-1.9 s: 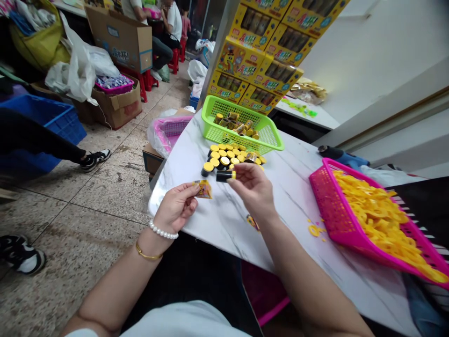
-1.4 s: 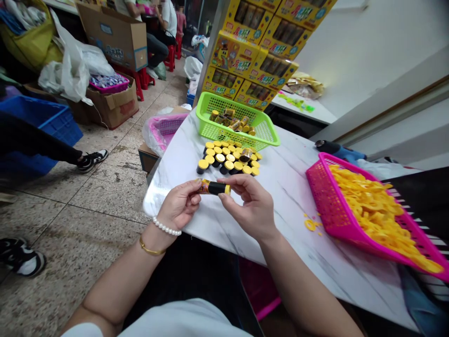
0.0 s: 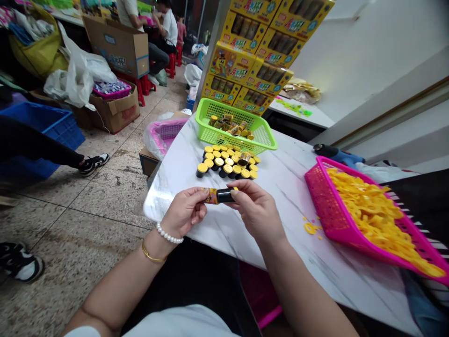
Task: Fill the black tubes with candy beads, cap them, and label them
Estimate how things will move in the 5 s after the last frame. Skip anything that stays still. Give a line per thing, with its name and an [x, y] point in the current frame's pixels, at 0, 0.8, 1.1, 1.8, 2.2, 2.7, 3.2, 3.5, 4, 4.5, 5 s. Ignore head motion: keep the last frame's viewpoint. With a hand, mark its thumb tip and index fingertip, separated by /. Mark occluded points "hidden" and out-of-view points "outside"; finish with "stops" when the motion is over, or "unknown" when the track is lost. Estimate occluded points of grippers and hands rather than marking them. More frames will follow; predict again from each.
black tube with yellow cap: [226, 196] [235, 205] [220, 206] [221, 210] [221, 206] [223, 213] [218, 208] [241, 163] [259, 138] hidden hidden
yellow printed label sleeve: [211, 196] [221, 203] [216, 206] [218, 207] [218, 204] [219, 211] [217, 205] [239, 162] [258, 137] hidden hidden
black tube with yellow cap: [201, 170] [201, 170] [201, 170] [201, 170] [201, 170] [201, 170] [201, 170] [201, 170] [201, 170] [217, 186] [229, 188]
yellow printed label sleeve: hidden hidden hidden hidden hidden hidden hidden hidden hidden [255, 214] [238, 213]
left hand: [213, 191]/[207, 196] [217, 205]/[210, 192] [236, 219]/[228, 208] [231, 215]/[226, 204] [228, 208]/[224, 203] [227, 202]/[219, 208] [223, 196]/[214, 209] [220, 192]/[217, 193] [211, 180]/[199, 171] [218, 194]/[217, 185] [242, 219]/[233, 222]
right hand: [228, 191]/[227, 188] [235, 209]/[238, 197] [228, 218]/[227, 208] [217, 219]/[219, 216] [227, 216]/[227, 207] [227, 219]/[225, 205] [222, 214]/[220, 208] [237, 167]/[241, 152] [247, 139]/[254, 130] [259, 213]/[255, 211] [252, 218]/[248, 213]

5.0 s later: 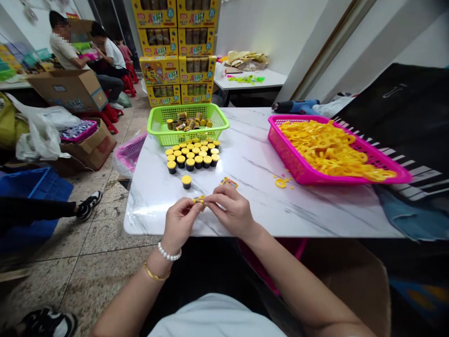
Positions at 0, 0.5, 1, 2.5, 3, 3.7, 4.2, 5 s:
black tube with yellow cap: [187, 183] [187, 183] [187, 183] [189, 176] [191, 174] [184, 183] [180, 185] [180, 193]
yellow printed label sleeve: [200, 200] [200, 208] [197, 211] [176, 189] [179, 181] [177, 184] [176, 186] [178, 194]
left hand: [203, 204]/[201, 209] [189, 212]/[191, 217] [186, 211]/[187, 211] [170, 189]/[170, 187] [177, 179]/[175, 180] [184, 184]/[181, 182] [179, 187]/[180, 184] [175, 182]/[183, 192]
right hand: [211, 200]/[208, 197] [201, 198]/[201, 214] [201, 202]/[203, 222] [193, 176]/[190, 169] [192, 175]/[195, 172] [186, 189]/[188, 178] [189, 188]/[183, 184] [183, 191]/[180, 188]

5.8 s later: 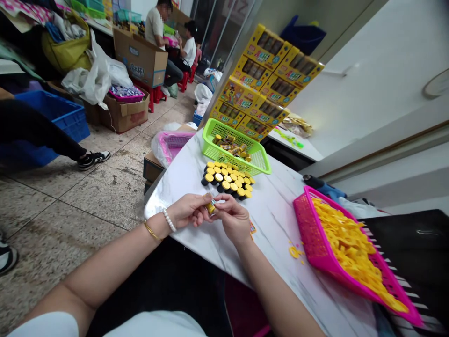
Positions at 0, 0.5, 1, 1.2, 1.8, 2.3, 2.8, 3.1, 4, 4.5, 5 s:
yellow printed label sleeve: hidden hidden [246, 228] [244, 225] [222, 215] [224, 222] [215, 218] [213, 205] [239, 179] [227, 177] [228, 178]
left hand: [216, 194]/[211, 210] [211, 192]/[211, 199] [225, 193]/[215, 196] [244, 221]/[234, 222] [224, 224]/[218, 224] [217, 221]/[216, 222] [210, 221]/[209, 219] [213, 206]/[210, 208] [240, 176]/[233, 176] [229, 173]/[224, 173] [228, 174]/[226, 177]
right hand: [213, 210]/[215, 208] [248, 158]/[251, 147] [250, 228]/[247, 230] [249, 226]/[245, 224] [227, 219]/[224, 217] [225, 219]/[222, 237] [214, 219]/[213, 235] [215, 205]/[215, 222] [228, 187]/[225, 185] [249, 180]/[243, 175] unknown

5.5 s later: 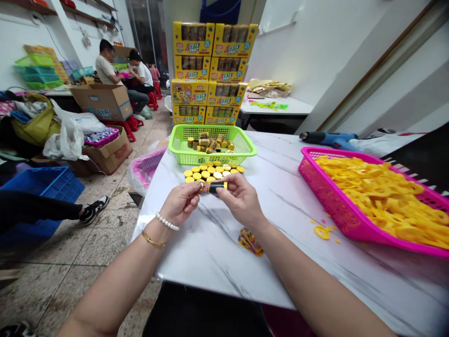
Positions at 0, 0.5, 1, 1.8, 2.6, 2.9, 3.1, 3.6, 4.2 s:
black tube with yellow cap: [217, 187] [212, 190] [211, 188] [211, 196] [214, 149] hidden hidden hidden hidden
yellow printed label sleeve: [205, 187] [207, 190] [207, 188] [209, 195] [212, 150] hidden hidden hidden hidden
yellow printed label sleeve: hidden hidden hidden hidden hidden hidden [252, 234] [207, 193] [216, 191]
left hand: [204, 182]/[201, 188] [213, 188]/[210, 189] [210, 186]/[210, 184] [208, 183]/[207, 195] [182, 164]/[187, 177] [203, 180]/[200, 189] [215, 193]/[208, 198] [209, 188]/[207, 189] [208, 187]/[207, 192]
right hand: [216, 189]/[222, 184] [212, 197]/[210, 182] [220, 194]/[215, 182] [216, 199]/[215, 189] [212, 160]/[214, 147] [242, 222]/[240, 220] [254, 236]/[255, 238] [208, 191]/[211, 181] [222, 184]/[225, 199]

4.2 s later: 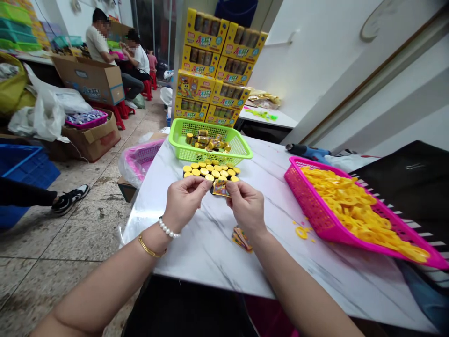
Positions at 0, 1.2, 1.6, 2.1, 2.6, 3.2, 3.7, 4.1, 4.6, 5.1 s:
black tube with yellow cap: hidden [190, 201] [221, 181] [218, 186] [214, 191] [215, 193] [210, 196] [214, 198] [210, 200] [209, 196]
yellow printed label sleeve: [220, 188] [195, 174] [201, 180] [206, 184] [207, 191] [209, 191] [207, 193] [214, 194] stops
left hand: [214, 184]/[211, 189] [191, 170]/[189, 170] [197, 176]/[195, 176] [207, 176]/[202, 181] [220, 193]/[214, 187] [220, 193]/[214, 187] [213, 176]/[210, 193] [217, 181]/[209, 200] [216, 181]/[206, 200] [212, 177]/[211, 197]
right hand: [227, 181]/[225, 197] [191, 205]/[185, 198] [223, 183]/[223, 172] [215, 190]/[223, 183] [218, 196]/[215, 183] [213, 198]/[217, 190] [217, 203]/[218, 195] [220, 198]/[221, 195] [215, 200]/[217, 195] [213, 192]/[215, 186]

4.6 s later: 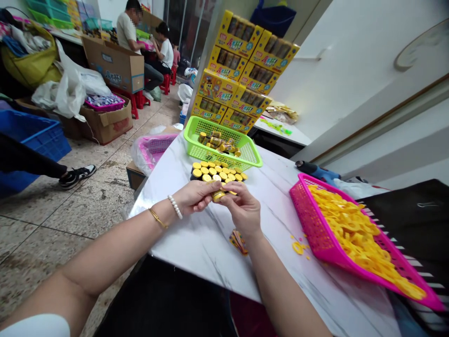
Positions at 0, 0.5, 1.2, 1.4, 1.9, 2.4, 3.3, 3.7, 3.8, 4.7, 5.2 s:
yellow printed label sleeve: hidden hidden [244, 230] [236, 208] [229, 191] [227, 190] [222, 195] [218, 189] stops
left hand: [226, 179]/[213, 195] [222, 175]/[218, 194] [235, 205]/[226, 210] [237, 204]/[227, 204] [224, 187]/[216, 186] [233, 191]/[224, 196] [219, 191]/[220, 193] [215, 188]/[218, 187] [216, 187]/[217, 185] [219, 187]/[216, 189] [219, 187]/[218, 190]
right hand: [222, 197]/[224, 193] [221, 190]/[224, 184] [247, 233]/[246, 236] [239, 209]/[238, 209] [237, 185]/[233, 199] [231, 196]/[225, 201] [242, 196]/[245, 185] [244, 192]/[237, 186] [238, 192]/[236, 188] [248, 191]/[242, 190] [235, 195]/[241, 193]

